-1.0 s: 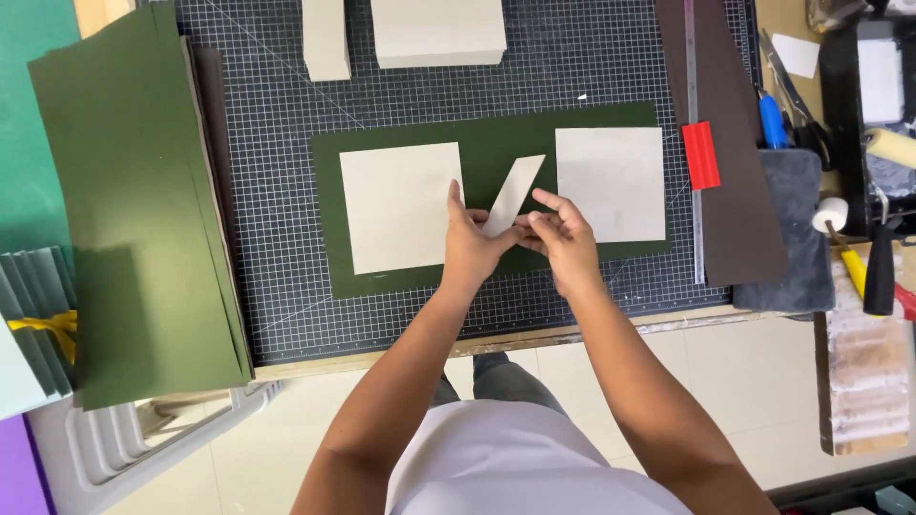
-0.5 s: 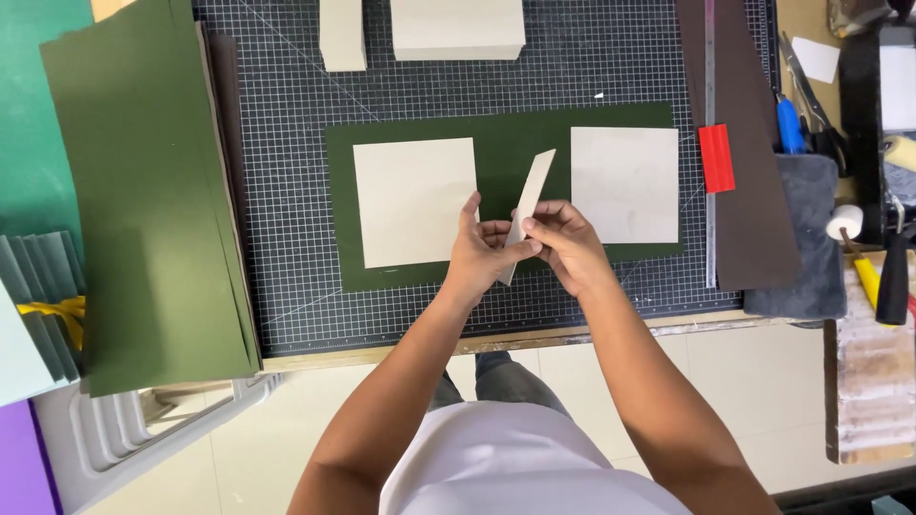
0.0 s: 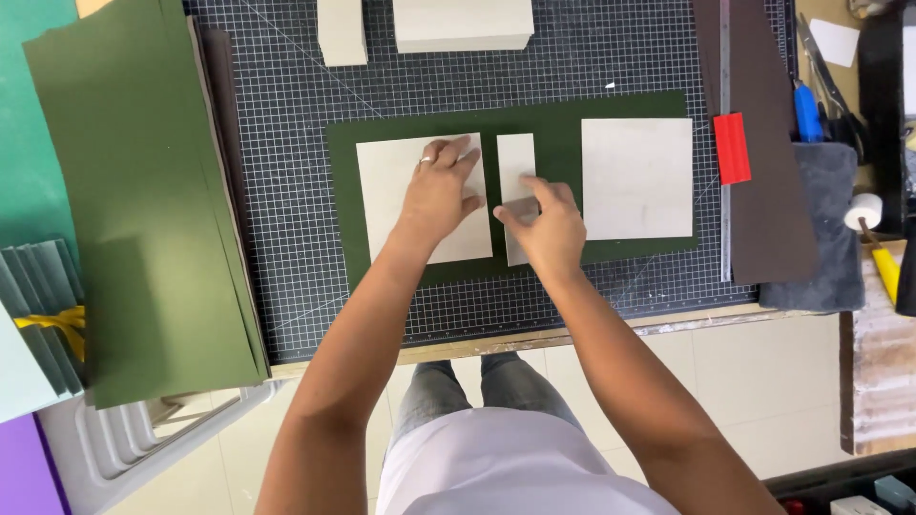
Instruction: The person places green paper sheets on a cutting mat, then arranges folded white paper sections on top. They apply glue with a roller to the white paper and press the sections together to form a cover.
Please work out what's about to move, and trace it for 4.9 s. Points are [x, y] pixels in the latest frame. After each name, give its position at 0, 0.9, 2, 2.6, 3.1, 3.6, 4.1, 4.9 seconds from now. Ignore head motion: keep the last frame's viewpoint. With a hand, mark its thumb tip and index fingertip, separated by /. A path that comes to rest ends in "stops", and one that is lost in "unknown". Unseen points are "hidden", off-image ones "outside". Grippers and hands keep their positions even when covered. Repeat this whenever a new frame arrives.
left hand: [477, 202]/[476, 155] [483, 216]/[480, 152] [483, 216]/[482, 152] [487, 219]/[481, 153] [492, 214]/[482, 151] [493, 215]/[481, 152] [493, 217]/[481, 152] [489, 222]/[482, 151]
right hand: [498, 210]/[523, 181] [487, 205]/[509, 176] [487, 204]/[507, 175] [491, 208]/[508, 175] [494, 210]/[508, 176] [495, 211]/[507, 177] [496, 210]/[507, 177] [510, 241]/[511, 212]

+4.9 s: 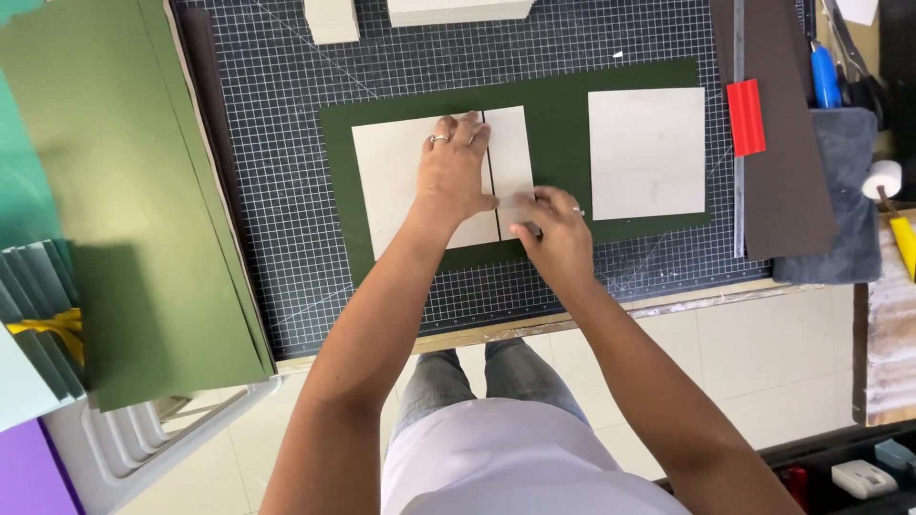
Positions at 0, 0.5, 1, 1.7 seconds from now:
left hand: [495, 206]/[484, 131] [494, 206]/[484, 132] [506, 201]/[504, 124] [619, 200]/[592, 151]
right hand: [517, 225]/[518, 195] [515, 235]/[515, 219] [521, 239]/[517, 232] [708, 168]/[703, 159]

